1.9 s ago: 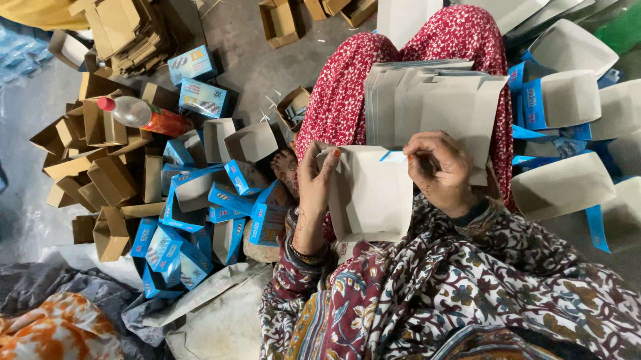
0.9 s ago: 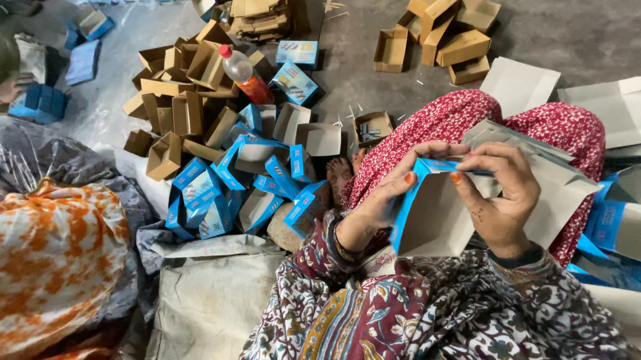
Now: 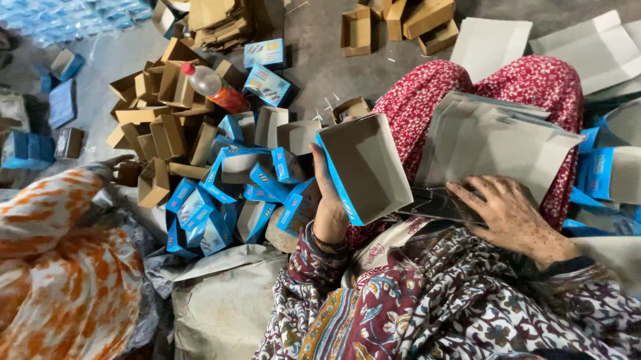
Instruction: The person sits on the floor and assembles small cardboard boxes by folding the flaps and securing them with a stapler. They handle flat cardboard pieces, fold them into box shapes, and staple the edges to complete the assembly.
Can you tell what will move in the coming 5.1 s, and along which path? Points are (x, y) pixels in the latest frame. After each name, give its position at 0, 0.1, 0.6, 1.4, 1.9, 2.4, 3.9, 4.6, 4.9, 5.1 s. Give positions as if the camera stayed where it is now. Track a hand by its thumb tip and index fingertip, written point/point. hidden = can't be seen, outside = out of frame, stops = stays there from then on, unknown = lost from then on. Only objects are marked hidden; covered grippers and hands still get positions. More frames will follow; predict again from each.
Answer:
blue cardboard box with grey inside: (364, 168) (362, 171) (359, 167) (384, 174) (387, 179) (386, 170) (393, 162) (555, 143) (634, 236) (634, 236)
metal stapler: (439, 205) (436, 205) (486, 175) (462, 206) (433, 193) (439, 209) (422, 211) (473, 199) (547, 175) (575, 174)
left hand: (309, 144)/(353, 121) (311, 146)/(355, 118) (338, 178)/(360, 137) (378, 213)/(393, 157) (392, 218)/(398, 158) (377, 202)/(407, 132) (381, 203)/(414, 127) (477, 130)/(476, 65) (465, 168)/(481, 128) (464, 188)/(474, 144)
right hand: (468, 223)/(447, 181) (468, 226)/(446, 180) (493, 209)/(460, 175) (481, 253)/(430, 225) (442, 237)/(429, 208) (450, 255)/(423, 221) (425, 254)/(416, 240) (463, 212)/(444, 187) (504, 204)/(509, 181) (530, 188)/(547, 172)

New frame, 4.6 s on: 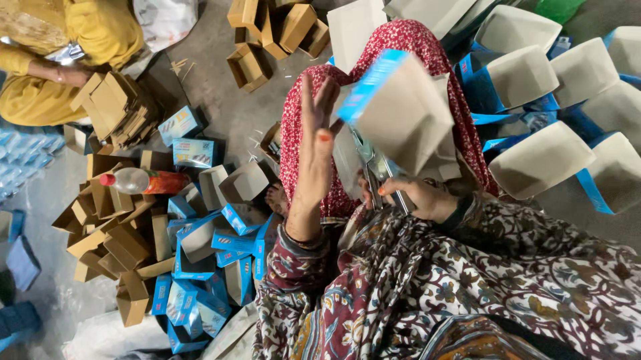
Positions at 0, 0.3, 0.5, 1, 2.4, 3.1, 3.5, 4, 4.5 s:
blue cardboard box with grey inside: (398, 110) (517, 140) stops
blue cardboard box with grey inside: (433, 155) (433, 155) (433, 155) (374, 138) (361, 180) (357, 182) (359, 197) (320, 184) (292, 194)
metal stapler: (383, 178) (432, 126) (452, 114) (418, 120) hidden (441, 160) (441, 160) (417, 170) (443, 148)
left hand: (320, 137)/(303, 81) (368, 153)/(358, 116) (383, 168)/(367, 128) (400, 169)/(377, 129) (329, 189)/(305, 154) (334, 156)/(326, 143) (319, 179)/(347, 140) (256, 166)/(287, 137) (230, 193)/(270, 157)
right hand: (384, 191)/(362, 177) (417, 165)/(413, 143) (431, 140)/(435, 122) (405, 151)/(405, 130) (410, 126)/(388, 107) (340, 158)/(339, 138) (343, 162)/(350, 149) (437, 182)/(428, 141) (454, 173)/(447, 134)

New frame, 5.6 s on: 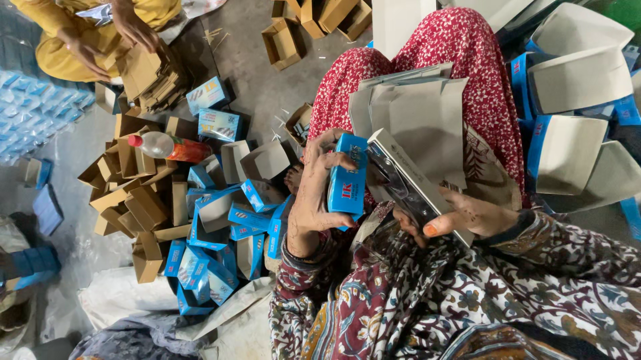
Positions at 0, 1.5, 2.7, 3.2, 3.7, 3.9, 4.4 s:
blue cardboard box with grey inside: (348, 180) (319, 184) (375, 151) (368, 183) (385, 177) (390, 177) (395, 186)
metal stapler: (417, 188) (394, 190) hidden hidden hidden hidden hidden
left hand: (355, 228)/(351, 162) (345, 208)/(336, 149) (361, 213)/(328, 158) (338, 161)/(343, 148) (339, 155)/(346, 142) (343, 156)/(357, 144) (363, 154)/(362, 131)
right hand: (432, 231)/(400, 204) (404, 227)/(394, 220) (401, 132)/(389, 94) (373, 139)/(358, 114) (415, 136)/(409, 126) (402, 147)/(395, 145) (377, 155)/(381, 141)

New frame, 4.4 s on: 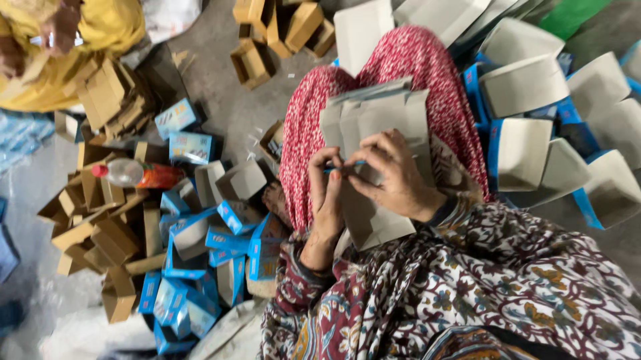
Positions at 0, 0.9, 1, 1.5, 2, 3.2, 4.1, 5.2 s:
blue cardboard box with grey inside: (371, 203) (322, 194) (311, 192) (294, 200) (297, 199) (313, 192) (320, 189) (310, 180)
metal stapler: hidden hidden (385, 191) (385, 191) (391, 189) (382, 192) (369, 188) (358, 207)
left hand: (337, 174)/(334, 152) (260, 185)/(292, 150) (250, 182)/(281, 146) (251, 212)/(274, 164) (270, 212)/(283, 164) (319, 230)/(313, 175) (333, 230)/(317, 162) (308, 222)/(311, 144)
right hand: (350, 174)/(352, 161) (384, 184)/(375, 163) (389, 203)/(373, 172) (402, 207)/(397, 166) (405, 205)/(405, 170) (403, 230)/(379, 222) (385, 226)/(368, 216) (377, 242)/(375, 233)

